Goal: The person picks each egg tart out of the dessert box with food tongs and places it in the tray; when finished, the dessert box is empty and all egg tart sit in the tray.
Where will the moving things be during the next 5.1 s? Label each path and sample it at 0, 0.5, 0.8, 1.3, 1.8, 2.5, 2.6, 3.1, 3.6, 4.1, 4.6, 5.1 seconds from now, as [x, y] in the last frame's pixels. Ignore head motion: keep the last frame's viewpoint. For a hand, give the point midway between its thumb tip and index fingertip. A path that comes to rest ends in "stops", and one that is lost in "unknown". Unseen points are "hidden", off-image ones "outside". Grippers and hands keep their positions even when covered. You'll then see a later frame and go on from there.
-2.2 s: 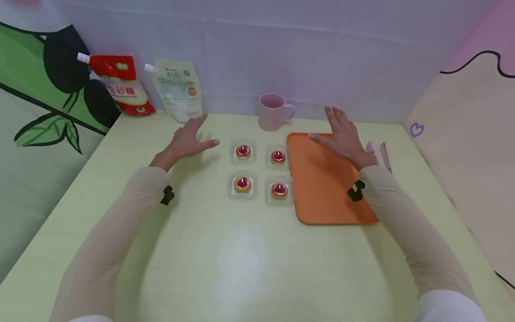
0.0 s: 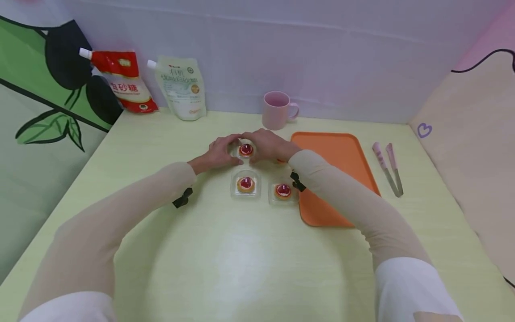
clear plastic dome lid: [245, 149] [246, 149] [247, 147] [248, 145] [248, 141] [255, 134] [255, 131] [252, 118] [239, 115] [238, 113] [234, 117] [233, 123]
left hand: [235, 149] [235, 149] [235, 149] [235, 148] [235, 148] [235, 147] [235, 147] [231, 140] [223, 108] [224, 103] [219, 104] [216, 112]
right hand: [237, 150] [238, 149] [238, 149] [237, 146] [238, 145] [248, 134] [250, 130] [249, 115] [240, 105] [239, 101] [236, 99] [234, 108]

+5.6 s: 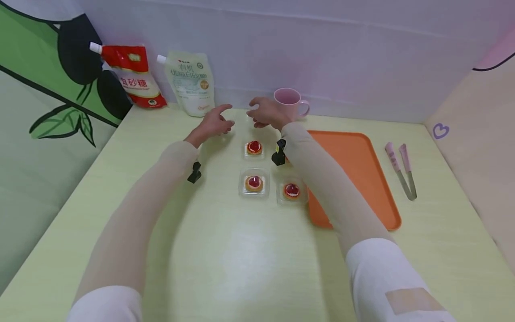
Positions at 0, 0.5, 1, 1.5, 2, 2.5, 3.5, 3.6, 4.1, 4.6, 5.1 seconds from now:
clear plastic dome lid: [291, 155] [291, 155] [291, 155] [291, 155] [291, 155] [292, 154] [291, 154] [292, 154] [293, 154] [294, 152] [300, 149]
left hand: [227, 115] [231, 115] [246, 118] [275, 141] [283, 153] [282, 154] [281, 154] [281, 154] [282, 155] [281, 154] [285, 151]
right hand: [241, 111] [246, 107] [270, 109] [289, 135] [292, 151] [288, 155] [287, 154] [288, 154] [288, 154] [287, 152] [294, 149]

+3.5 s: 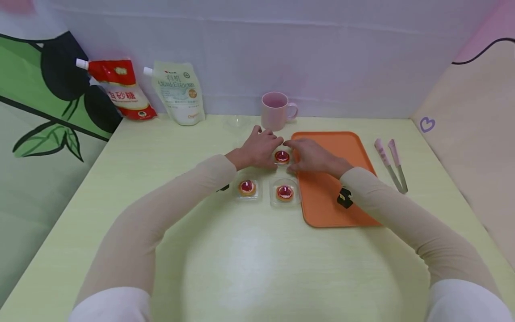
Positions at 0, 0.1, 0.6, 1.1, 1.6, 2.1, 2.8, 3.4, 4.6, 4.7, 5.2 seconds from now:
clear plastic dome lid: [282, 157] [282, 156] [283, 157] [284, 154] [289, 151] [301, 147] [268, 117] [231, 115] [203, 137] stops
left hand: [272, 157] [272, 157] [273, 158] [272, 157] [275, 154] [278, 153] [256, 109] [216, 98] [188, 131] stops
right hand: [278, 157] [279, 157] [279, 157] [278, 154] [285, 151] [291, 148] [267, 116] [234, 105] [206, 133] stops

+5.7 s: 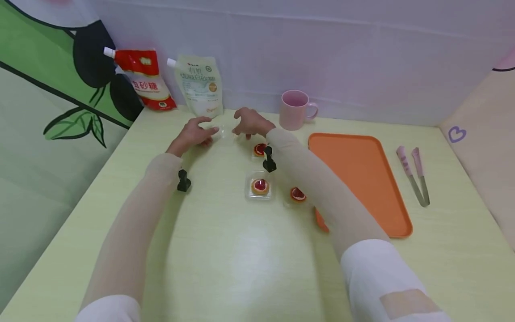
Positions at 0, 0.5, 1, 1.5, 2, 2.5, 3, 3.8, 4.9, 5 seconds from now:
left hand: [209, 125] [191, 118] [228, 162] [243, 177] [250, 183] stops
right hand: [227, 125] [231, 120] [255, 152] [258, 173] [256, 183] [254, 183] [252, 186] [252, 184] [255, 178] [255, 178]

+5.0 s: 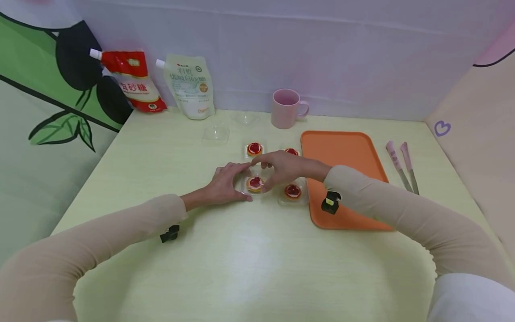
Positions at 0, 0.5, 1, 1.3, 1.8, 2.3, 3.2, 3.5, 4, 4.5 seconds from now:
clear plastic dome lid: [257, 178] [263, 172] [267, 164] [267, 164] [266, 162] [257, 152] [254, 141] [251, 138] [243, 138] [228, 140]
left hand: [245, 181] [246, 181] [246, 181] [246, 181] [243, 178] [240, 146] [241, 133] [236, 131] [226, 134] [208, 138]
right hand: [249, 178] [255, 175] [260, 165] [260, 165] [260, 164] [257, 154] [255, 135] [255, 128] [245, 127] [230, 130]

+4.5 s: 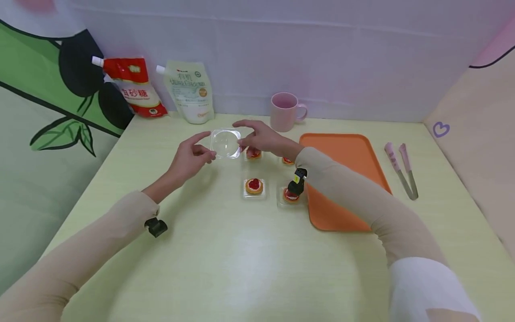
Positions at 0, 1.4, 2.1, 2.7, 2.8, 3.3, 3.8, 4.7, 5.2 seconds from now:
clear plastic dome lid: [226, 144] [213, 158] stops
left hand: [206, 142] [197, 155] [196, 153] [191, 135] [199, 137] [253, 169] [278, 190] [281, 195] [279, 195]
right hand: [228, 134] [214, 151] [219, 147] [251, 139] [256, 139] [275, 154] [283, 176] [288, 193] [288, 195]

